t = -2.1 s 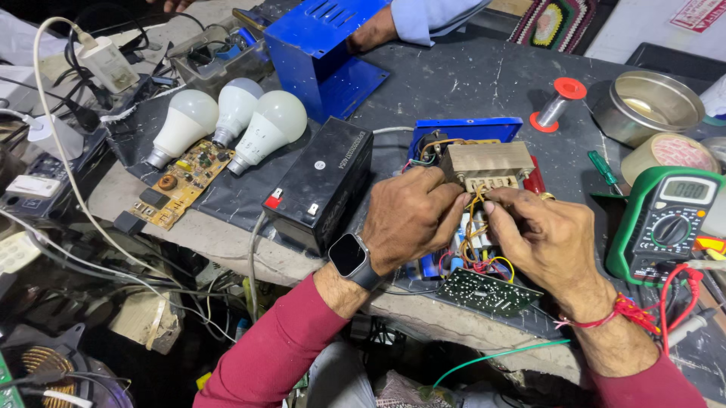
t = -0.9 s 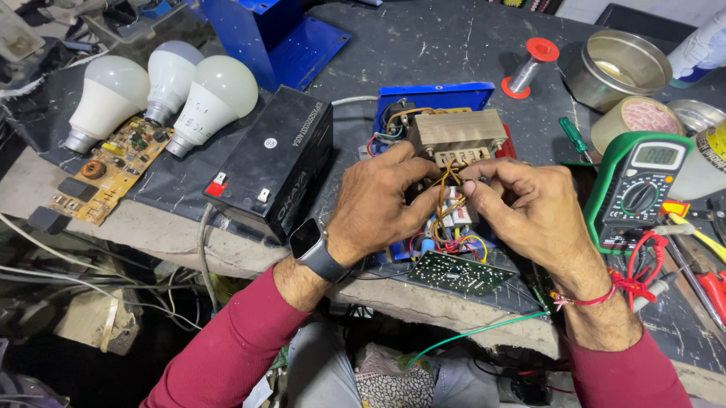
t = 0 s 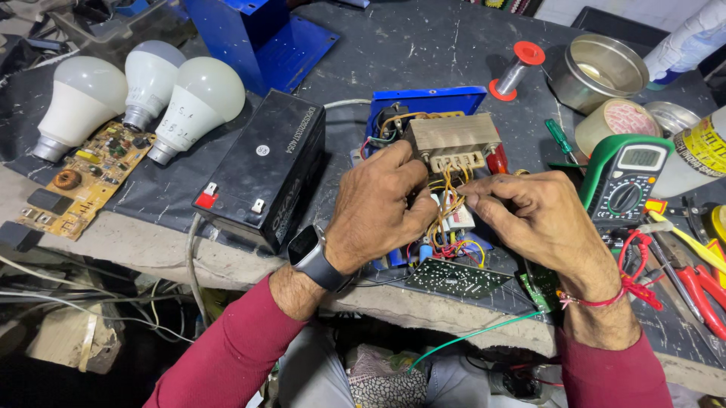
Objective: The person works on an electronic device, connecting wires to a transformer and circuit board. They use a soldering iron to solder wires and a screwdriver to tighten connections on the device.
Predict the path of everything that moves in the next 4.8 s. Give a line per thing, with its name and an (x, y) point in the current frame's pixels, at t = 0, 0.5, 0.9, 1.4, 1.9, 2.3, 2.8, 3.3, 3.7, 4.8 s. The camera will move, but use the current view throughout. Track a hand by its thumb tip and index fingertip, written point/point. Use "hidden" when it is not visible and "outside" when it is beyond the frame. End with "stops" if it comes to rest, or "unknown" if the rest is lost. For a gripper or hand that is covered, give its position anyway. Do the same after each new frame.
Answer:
thin yellow wire: hidden hidden hidden hidden hidden hidden hidden hidden (482, 186) (462, 180)
left hand: (426, 198)/(414, 195) (425, 203)/(414, 194) (431, 183)/(422, 185) (431, 187)/(413, 192) (427, 189)/(419, 190) (435, 186)/(424, 193) (434, 195)/(421, 194) (432, 198)/(421, 195) (427, 206)/(417, 197) (433, 186)/(419, 188)
right hand: (475, 201)/(467, 190) (474, 206)/(466, 192) (471, 205)/(468, 186) (469, 204)/(466, 186) (467, 206)/(461, 187) (469, 205)/(462, 188) (472, 207)/(467, 189) (490, 184)/(491, 170) (470, 192)/(488, 194) (464, 181)/(473, 177)

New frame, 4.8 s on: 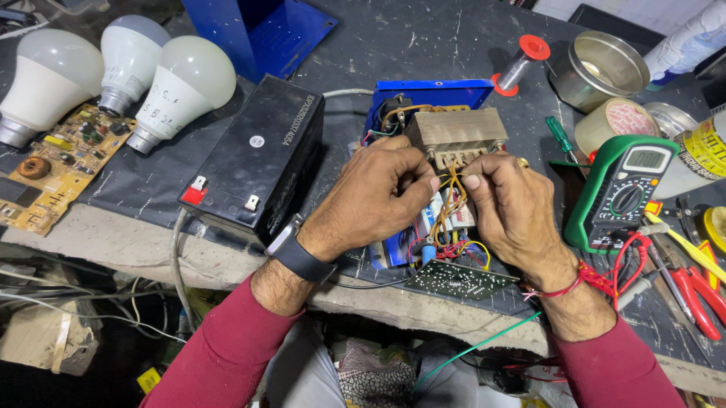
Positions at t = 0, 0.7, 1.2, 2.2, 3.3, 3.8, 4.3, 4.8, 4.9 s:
thin yellow wire: (467, 177) (537, 120) (526, 118) hidden (510, 160) stops
left hand: (436, 183)/(420, 184) (428, 184)/(418, 182) (431, 185)/(418, 184) (435, 175)/(415, 180) (435, 185)/(424, 179) (436, 186)/(421, 183) (438, 194)/(437, 181) (434, 203)/(444, 187) (434, 207)/(442, 189)
right hand: (467, 178)/(477, 174) (564, 141)/(556, 143) (568, 139)/(557, 143) (488, 165)/(506, 157) (470, 193)/(468, 180) (468, 190)/(453, 186) (462, 239)/(463, 180) (465, 240)/(452, 184) (472, 236)/(454, 185)

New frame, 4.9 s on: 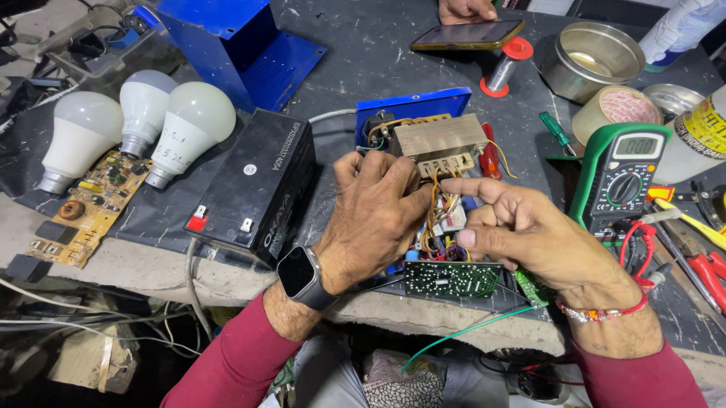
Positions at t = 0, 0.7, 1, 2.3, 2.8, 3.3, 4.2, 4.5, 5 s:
thin yellow wire: hidden hidden hidden hidden hidden hidden (442, 201) (454, 186) (475, 188)
left hand: (425, 212)/(431, 195) (428, 215)/(434, 192) (430, 218)/(433, 199) (413, 214)/(409, 201) (414, 189)/(403, 188) (417, 216)/(417, 202) (422, 214)/(422, 211) (408, 178)/(385, 159) (427, 188)/(378, 110)
right hand: (463, 237)/(446, 189) (462, 249)/(448, 194) (457, 247)/(442, 195) (438, 225)/(449, 182) (442, 230)/(454, 184) (441, 228)/(453, 182) (450, 216)/(445, 193) (465, 194)/(465, 182) (487, 208)/(481, 203)

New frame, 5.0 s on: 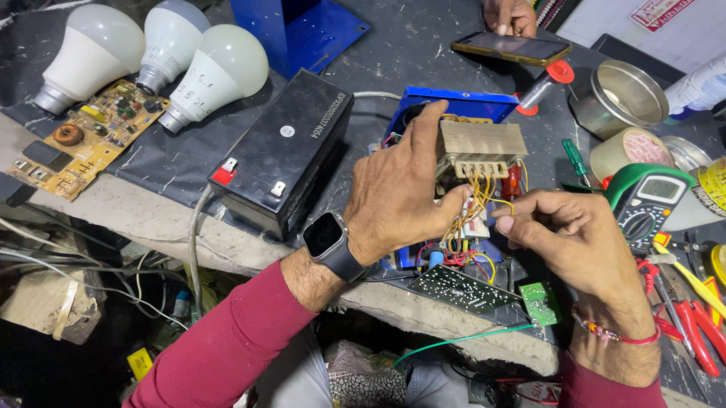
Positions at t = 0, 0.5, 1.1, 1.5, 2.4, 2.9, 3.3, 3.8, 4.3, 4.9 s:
thin yellow wire: (501, 203) (483, 201) (501, 202) (509, 195) (539, 195) (522, 209) (513, 201) (524, 205) (519, 204) (516, 196)
left hand: (462, 192)/(433, 101) (458, 182)/(450, 116) (439, 178)/(442, 113) (457, 188)/(440, 107) (446, 181)/(444, 112) (447, 183)/(442, 108) (445, 161)/(445, 112) (460, 197)/(446, 192) (461, 188)/(445, 183) (455, 195)/(442, 184)
right hand: (510, 225)/(503, 219) (491, 220)/(498, 193) (512, 205)/(510, 196) (530, 201)/(525, 198) (507, 199)/(523, 191) (491, 208)/(514, 202) (506, 199)/(524, 186) (526, 200)/(533, 195) (511, 208)/(517, 201) (514, 199)/(514, 192)

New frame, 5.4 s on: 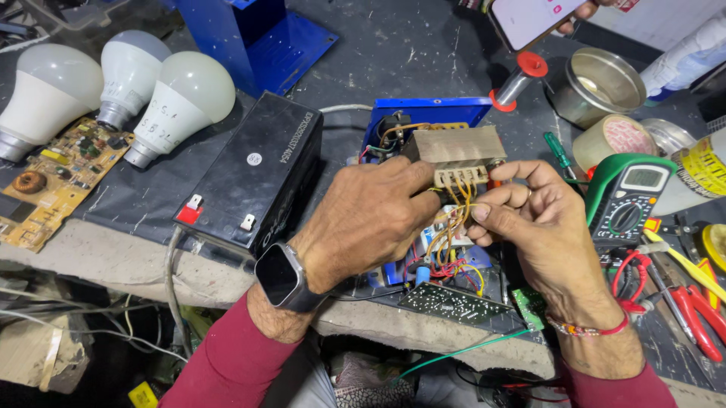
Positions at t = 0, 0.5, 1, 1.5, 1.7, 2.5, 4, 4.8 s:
thin yellow wire: (476, 206) (479, 189) (474, 184) (489, 175) (485, 181) hidden hidden hidden
left hand: (427, 216)/(418, 212) (451, 186)/(428, 183) (434, 174)/(434, 157) (446, 185)/(436, 184) (449, 185)/(429, 194) (461, 219)/(435, 172) (422, 206)/(422, 188) (446, 204)/(447, 190)
right hand: (485, 204)/(495, 177) (485, 191)/(476, 195) (485, 191)/(474, 195) (503, 179)/(491, 188) (500, 181)/(489, 187) (540, 159)/(521, 174) outside/(700, 104) outside

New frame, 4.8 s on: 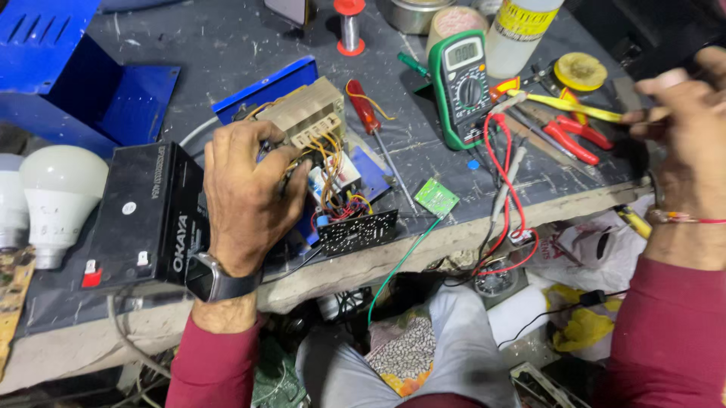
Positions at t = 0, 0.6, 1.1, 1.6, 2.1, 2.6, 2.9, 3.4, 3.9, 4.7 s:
red and yellow handled wire cutters: (538, 84) (538, 84) (508, 92) (568, 101) (499, 188) (510, 182) (534, 182) (336, 268) (68, 299) (25, 300)
left hand: (300, 168)/(290, 157) (285, 174)/(277, 173) (284, 180)/(276, 178) (286, 178)/(281, 176) (285, 177)/(281, 173) (285, 177)/(280, 176) (291, 178)/(286, 175) (284, 184)/(275, 183) (283, 177)/(276, 178) (281, 178)/(277, 178)
right hand: (664, 80)/(692, 50) (517, 94)/(515, 85) (520, 90)/(515, 72) (539, 129)/(531, 104) (519, 168)/(512, 135) (512, 179)/(554, 137) (502, 180)/(577, 157) (465, 185)/(483, 120) (369, 196)/(334, 138) (372, 181)/(333, 138)

